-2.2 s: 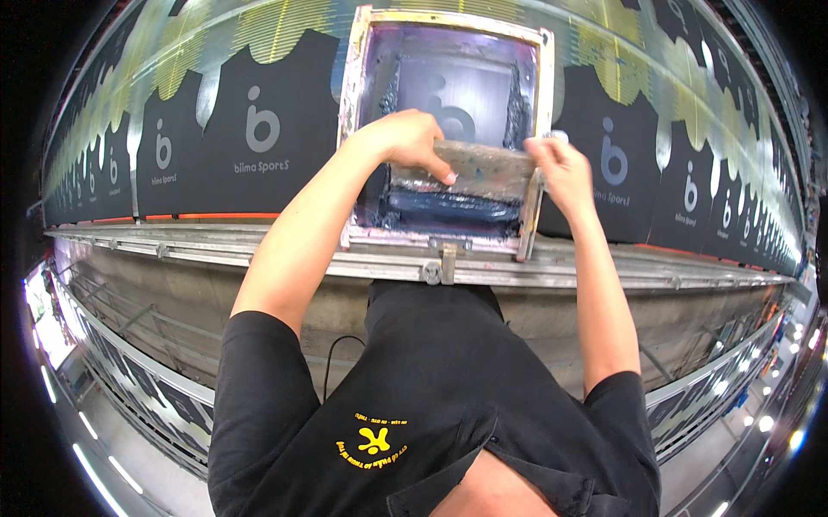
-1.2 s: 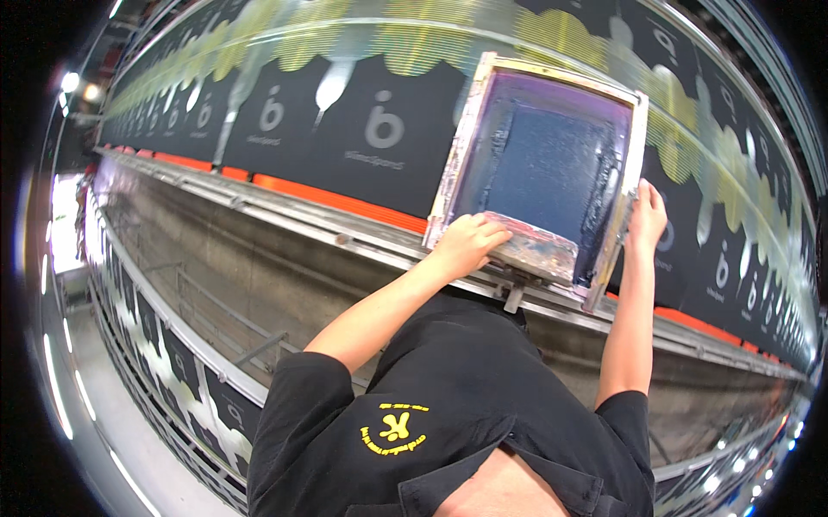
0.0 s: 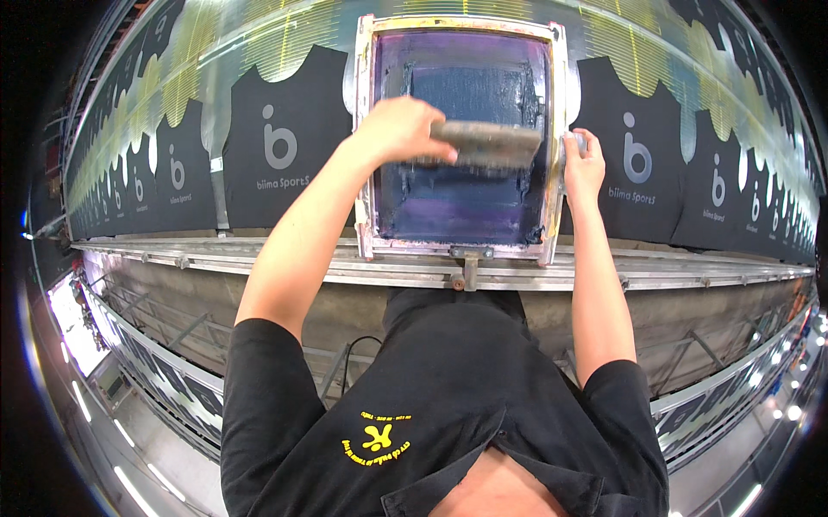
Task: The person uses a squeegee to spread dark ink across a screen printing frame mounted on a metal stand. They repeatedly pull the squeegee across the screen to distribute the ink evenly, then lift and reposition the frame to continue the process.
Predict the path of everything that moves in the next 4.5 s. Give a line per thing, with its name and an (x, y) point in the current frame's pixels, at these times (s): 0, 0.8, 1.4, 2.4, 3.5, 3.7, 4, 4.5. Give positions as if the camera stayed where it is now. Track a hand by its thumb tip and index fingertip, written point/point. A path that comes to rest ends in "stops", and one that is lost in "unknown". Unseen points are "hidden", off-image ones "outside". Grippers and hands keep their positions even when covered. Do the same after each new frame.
ink-stained wooden squeegee: (468, 142) (473, 77) (462, 255) (467, 183) (469, 191) (481, 105) (472, 65) (454, 228)
left hand: (450, 161)/(429, 135) (460, 95)/(432, 80) (429, 275)/(436, 248) (444, 195)/(423, 176) (450, 207)/(436, 187) (458, 126)/(448, 100) (452, 80)/(442, 64) (420, 250)/(431, 220)
right hand: (566, 135)/(574, 130) (488, 90)/(514, 81) (498, 277)/(497, 257) (490, 191)/(505, 173) (514, 169)/(528, 165) (592, 136)/(597, 140) (578, 134)/(576, 137) (587, 107)/(586, 106)

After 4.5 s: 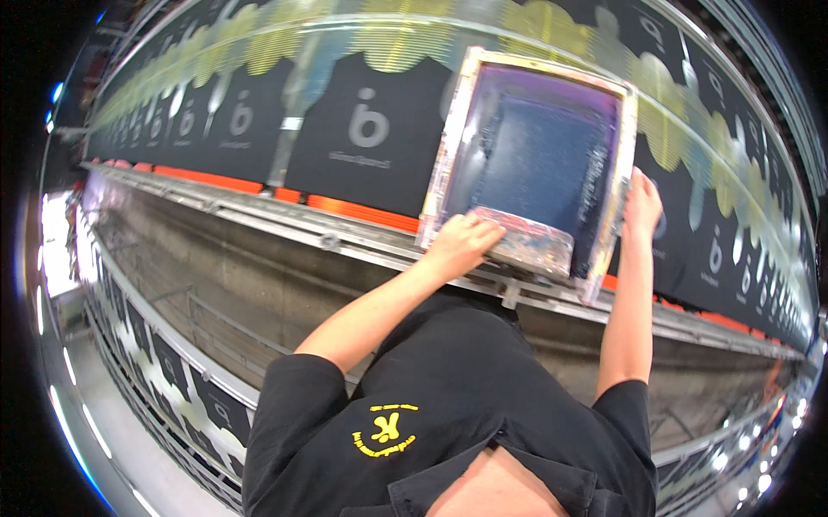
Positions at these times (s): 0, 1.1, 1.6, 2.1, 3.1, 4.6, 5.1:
ink-stained wooden squeegee: (517, 242) (400, 78) (400, 85) (360, 213) (364, 179) (395, 95) (372, 143)
screen printing frame with purple mesh: (533, 168) (393, 141) (385, 134) stops
left hand: (480, 256)/(501, 229) (377, 87)/(380, 77) (381, 95)/(371, 87) (327, 228)/(340, 200) (344, 179)/(341, 167) (374, 104)/(378, 90) (353, 150)/(359, 135)
right hand: (634, 171)/(632, 171) (475, 146)/(486, 147) (408, 98)/(430, 92) (381, 242)/(378, 216) (390, 190)/(393, 173) (506, 144)/(516, 155) (484, 118)/(489, 129)

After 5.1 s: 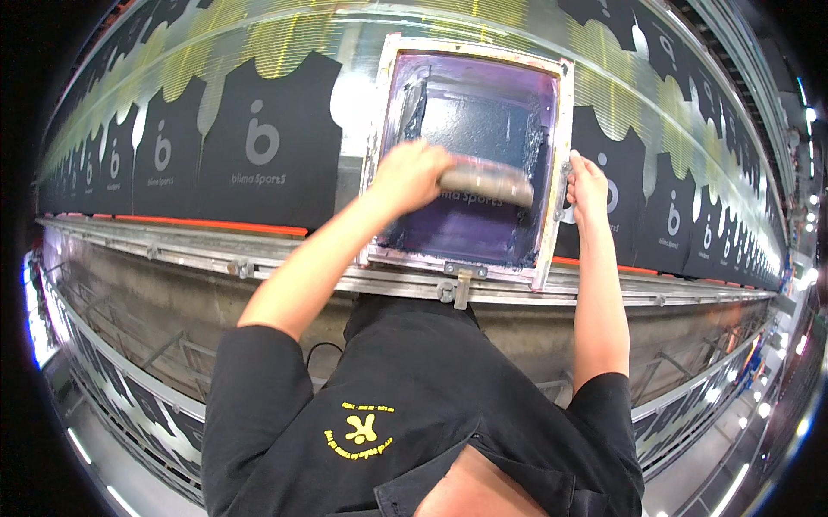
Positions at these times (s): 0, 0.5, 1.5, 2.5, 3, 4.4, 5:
ink-stained wooden squeegee: (468, 177) (377, 226) (361, 248) (381, 245) (358, 236) (362, 235) (383, 248)
screen printing frame with purple mesh: (471, 158) (390, 136) (379, 138) (384, 148) (375, 150) (377, 144) (402, 158)
left hand: (442, 184)/(450, 167) (344, 233)/(358, 208) (332, 265)/(354, 243) (357, 270)/(370, 245) (268, 190)/(283, 155) (259, 162)/(251, 124) (352, 250)/(355, 235)
right hand: (572, 152)/(568, 157) (506, 131)/(510, 129) (560, 183)/(563, 187) (399, 244)/(434, 208) (372, 260)/(380, 236) (375, 262)/(383, 236) (519, 192)/(538, 189)

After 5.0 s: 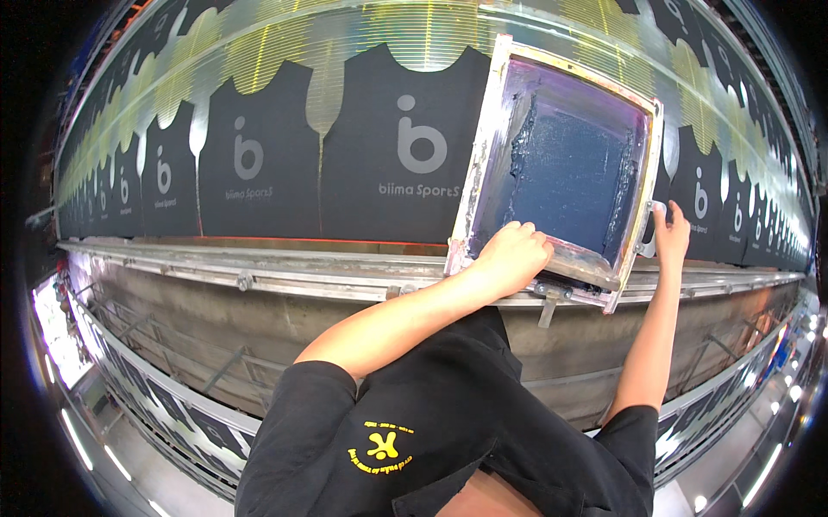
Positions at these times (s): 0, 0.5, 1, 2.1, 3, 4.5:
ink-stained wooden squeegee: (569, 262) (514, 250) (416, 225) (422, 215) (422, 111) (426, 137)
screen printing frame with purple mesh: (565, 172) (511, 149) (419, 147) stops
left hand: (533, 265)/(538, 250) (478, 265)/(495, 238) (374, 238)/(392, 210) (385, 220)/(385, 208) (400, 126)/(386, 110) (403, 160)/(398, 135)
right hand: (657, 205)/(666, 201) (628, 156)/(629, 150) (524, 143)/(533, 137) (456, 227)/(460, 207) (445, 122)/(465, 109) (543, 136)/(548, 142)

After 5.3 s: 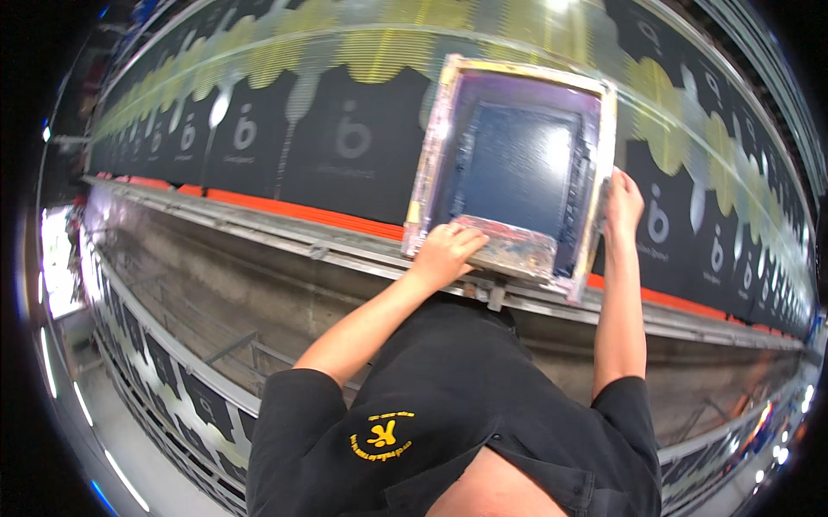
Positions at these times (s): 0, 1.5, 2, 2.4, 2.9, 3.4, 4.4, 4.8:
ink-stained wooden squeegee: (502, 248) (336, 134) (381, 82) (373, 85) (338, 212) (367, 94) (371, 93) (335, 184)
screen printing frame with purple mesh: (515, 172) (362, 143) stops
left hand: (468, 268)/(486, 237) (325, 147)/(321, 141) (356, 90)/(360, 79) (353, 98)/(345, 90) (309, 228)/(318, 200) (345, 109)/(340, 100) (352, 107)/(344, 98) (319, 196)/(313, 181)
right hand: (614, 169)/(612, 170) (447, 146)/(464, 144) (446, 143)/(466, 144) (384, 99)/(404, 91) (364, 234)/(359, 214) (382, 108)/(402, 99) (382, 105)/(402, 98) (345, 201)/(366, 190)

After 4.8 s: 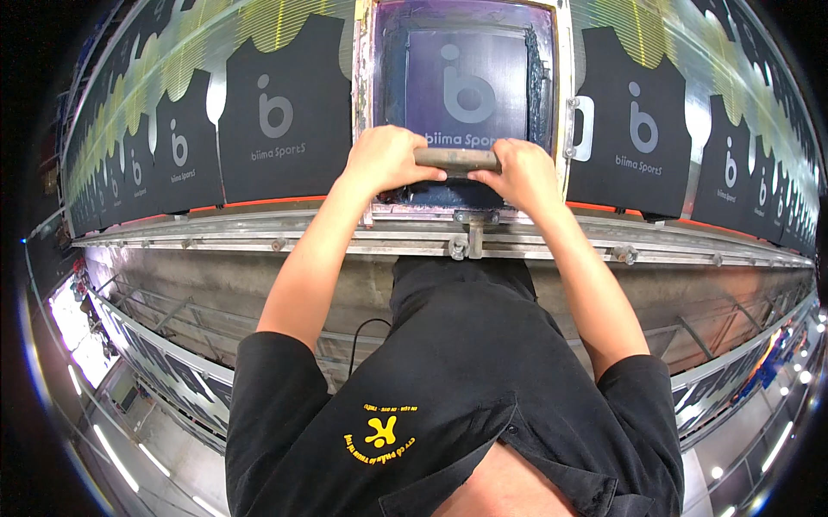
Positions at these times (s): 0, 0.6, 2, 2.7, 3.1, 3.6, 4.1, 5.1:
ink-stained wooden squeegee: (454, 160) (486, 33) (280, 197) (277, 45) (279, 135) (277, 223) (274, 47) (282, 128)
screen printing frame with purple mesh: (463, 96) (463, 96) (291, 115) stops
left hand: (438, 180)/(415, 160) (457, 48)/(443, 28) (257, 212)/(264, 185) (266, 63)/(262, 56) (261, 145)/(258, 139) (258, 238)/(260, 213) (261, 71)/(253, 64) (266, 139)/(259, 132)
right hand: (474, 180)/(500, 163) (600, 104)/(599, 112) (380, 88)/(393, 83) (284, 44)/(311, 18) (293, 140)/(305, 126) (304, 236)/(294, 218) (286, 54)/(305, 36) (300, 132)/(308, 116)

